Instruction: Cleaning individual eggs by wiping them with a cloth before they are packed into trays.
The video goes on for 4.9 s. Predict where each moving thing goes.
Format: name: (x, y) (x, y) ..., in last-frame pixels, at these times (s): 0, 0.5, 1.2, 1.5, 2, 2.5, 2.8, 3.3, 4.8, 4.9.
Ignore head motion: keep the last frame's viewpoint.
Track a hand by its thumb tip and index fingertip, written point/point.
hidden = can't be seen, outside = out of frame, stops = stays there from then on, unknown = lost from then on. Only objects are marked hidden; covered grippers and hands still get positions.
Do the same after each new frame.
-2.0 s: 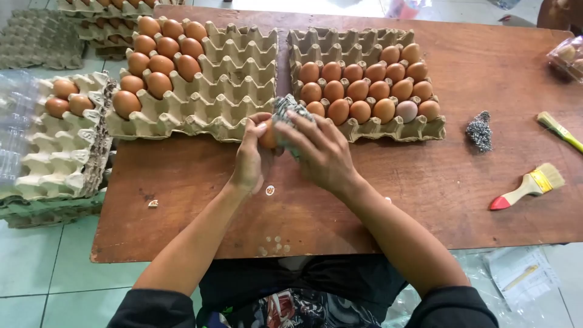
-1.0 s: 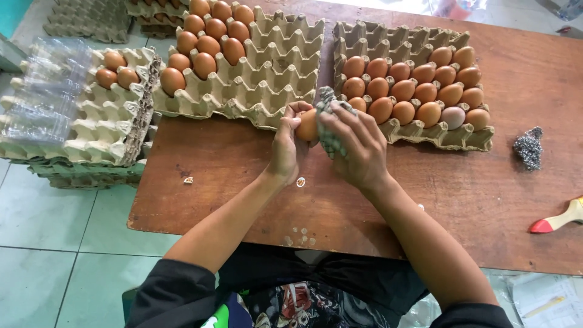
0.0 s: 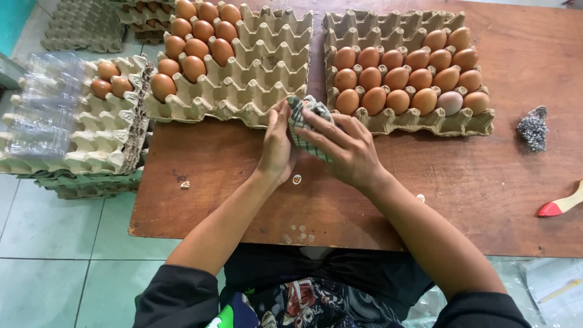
checkered cloth: (310, 126) (316, 124) (313, 121) (319, 116) (323, 119) (318, 120) (309, 121) (302, 122) (320, 123) (315, 123)
left hand: (285, 102)/(290, 103) (285, 105)/(304, 106) (285, 102)/(308, 107) (277, 101)/(296, 102) (295, 108)/(303, 108) (285, 105)/(301, 107) (281, 104)/(300, 102) (276, 105)/(291, 103) (297, 106)/(302, 99) (291, 103)/(295, 99)
right hand: (313, 143)/(300, 129) (323, 145)/(304, 133) (325, 135)/(305, 123) (332, 131)/(313, 110) (335, 129)/(317, 103) (331, 129)/(308, 112) (320, 140)/(297, 132) (311, 147)/(291, 138) (334, 132)/(312, 99) (334, 138)/(306, 114)

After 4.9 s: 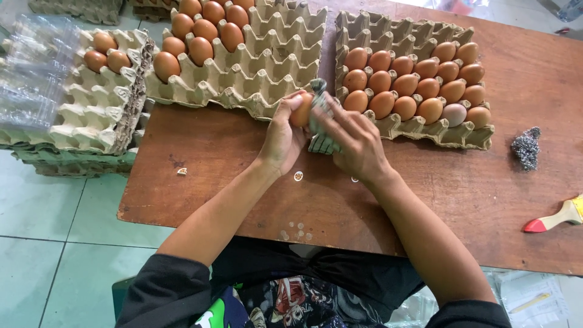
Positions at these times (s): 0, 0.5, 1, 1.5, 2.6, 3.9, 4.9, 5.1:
brown egg: (302, 109) (307, 108) (297, 100) (317, 102) (304, 105) (304, 103) (313, 112) (304, 106)
checkered cloth: (322, 120) (325, 125) (323, 126) (332, 124) (328, 126) (330, 143) stops
left hand: (300, 97)/(304, 93) (313, 95)/(306, 92) (299, 94)/(297, 79) (317, 102)/(319, 80) (310, 101)/(306, 97) (299, 96)/(294, 91) (314, 107)/(316, 95) (304, 98)/(305, 85)
right hand: (340, 138)/(315, 110) (336, 130)/(327, 96) (334, 138)/(315, 101) (344, 141)/(332, 94) (337, 146)/(331, 97) (329, 138)/(329, 100) (336, 139)/(332, 100) (335, 143)/(323, 113)

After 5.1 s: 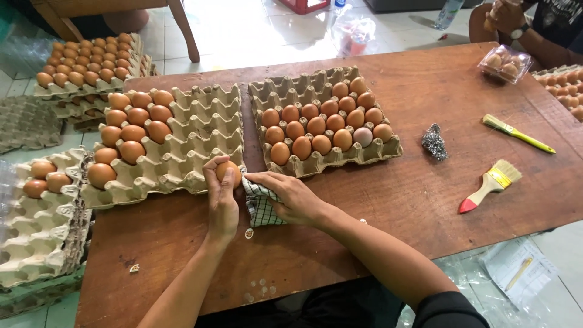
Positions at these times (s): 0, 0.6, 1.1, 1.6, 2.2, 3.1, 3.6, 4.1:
brown egg: (229, 174) (226, 171) (237, 181) (245, 181) (249, 183) (254, 185) (259, 188) (260, 189)
checkered cloth: (261, 200) (268, 196) (398, 183) (389, 205) (387, 208) (366, 209) (360, 207) (361, 205)
left hand: (226, 168)/(224, 157) (233, 168)/(227, 155) (247, 182)/(241, 168) (255, 183)/(248, 165) (262, 185)/(252, 168) (268, 187)/(259, 170) (272, 191)/(267, 177) (272, 191)/(267, 176)
right hand: (267, 196)/(245, 176) (276, 183)/(256, 164) (428, 172)/(422, 140) (388, 203)/(399, 174) (391, 236)/(398, 183) (376, 201)/(368, 174) (362, 227)/(386, 176) (351, 225)/(406, 178)

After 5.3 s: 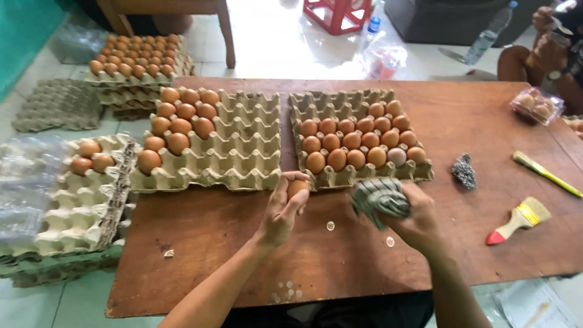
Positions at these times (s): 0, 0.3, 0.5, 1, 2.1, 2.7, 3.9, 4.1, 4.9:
brown egg: (297, 190) (290, 184) (277, 179) (276, 171) hidden (269, 172) (277, 177) (279, 178) hidden
checkered cloth: (380, 200) (304, 165) (301, 178) (299, 181) (303, 178) (291, 186) (287, 185) (304, 174) (293, 189)
left hand: (303, 191)/(307, 178) (294, 175)/(281, 163) (272, 172)/(270, 166) (275, 168)/(275, 160) (272, 171)/(284, 167) (262, 165)/(266, 159) (257, 164)/(280, 162) (270, 169)/(277, 163) (268, 171)/(271, 167)
right hand: (374, 212)/(382, 193) (300, 180)/(303, 152) (300, 195)/(301, 167) (293, 193)/(295, 168) (306, 191)/(295, 171) (298, 204)/(281, 183) (296, 206)/(274, 194) (303, 186)/(294, 166) (297, 208)/(277, 192)

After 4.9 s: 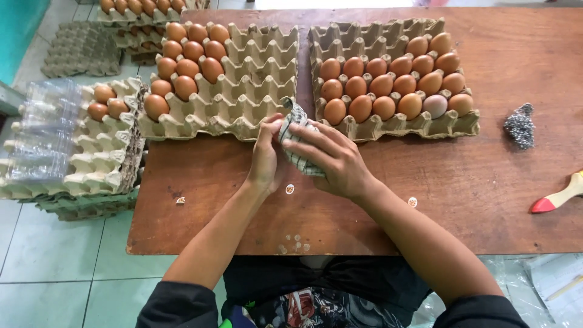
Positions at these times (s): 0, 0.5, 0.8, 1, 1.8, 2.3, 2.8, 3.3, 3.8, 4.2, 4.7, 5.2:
brown egg: hidden hidden (292, 143) (295, 144) (289, 131) (292, 131) (291, 131) (294, 132) (294, 133) (296, 136) (298, 140) (302, 146)
checkered cloth: (300, 141) (304, 133) (320, 127) (323, 124) (334, 110) (327, 115) (330, 118) (313, 117) (311, 121) (299, 133) (481, 123) (510, 166)
left hand: (277, 121)/(280, 116) (283, 120)/(288, 114) (284, 122)/(296, 133) (289, 123)/(302, 135) (278, 121)/(289, 111) (287, 124)/(294, 112) (299, 130)/(298, 112) (285, 121)/(298, 113) (281, 121)/(295, 116) (278, 121)/(287, 114) (315, 143)/(306, 122) (317, 151)/(311, 131)
right hand: (303, 163)/(281, 144) (317, 164)/(289, 138) (323, 144)/(306, 124) (318, 143)/(304, 124) (333, 126)/(326, 99) (323, 131)/(315, 110) (328, 135)/(316, 113) (305, 139)/(301, 113) (311, 138)/(299, 119) (305, 156)/(285, 144) (473, 138)/(475, 103) (438, 172)/(442, 127)

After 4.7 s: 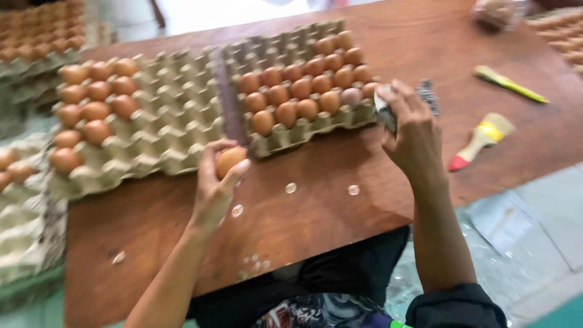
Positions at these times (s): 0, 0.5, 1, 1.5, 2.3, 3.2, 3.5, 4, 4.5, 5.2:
brown egg: (231, 162) (237, 168) (250, 179) (302, 42) (303, 52) stops
checkered cloth: (386, 109) (423, 138) (423, 138) (423, 138) (423, 138) (412, 144) (410, 142) (448, 144) (458, 146) (458, 146)
brown egg: (124, 107) (124, 107) (124, 107) (124, 107) (124, 107) (120, 111) (120, 106) (108, 94) (170, 119) (200, 144)
steel wool scourer: (427, 96) (427, 96) (427, 96) (427, 96) (427, 96) (427, 96) (427, 96) (427, 96) (413, 96) (249, 124)
left hand: (246, 162)/(234, 143) (252, 169)/(242, 150) (247, 163)/(243, 147) (266, 184)/(263, 164) (270, 191)/(268, 174) (128, 109)/(97, 95) (132, 104)/(97, 96) (134, 96)/(84, 75) (159, 117)/(158, 109) (177, 135)/(194, 128)
right hand: (385, 123)/(377, 92) (367, 159)/(358, 119) (247, 197)/(240, 177) (293, 50)/(289, 28) (301, 52)/(296, 47) (410, 161)/(407, 132) (418, 163)/(404, 138) (440, 163)/(445, 137) (416, 109)/(409, 95) (266, 134)/(244, 124)

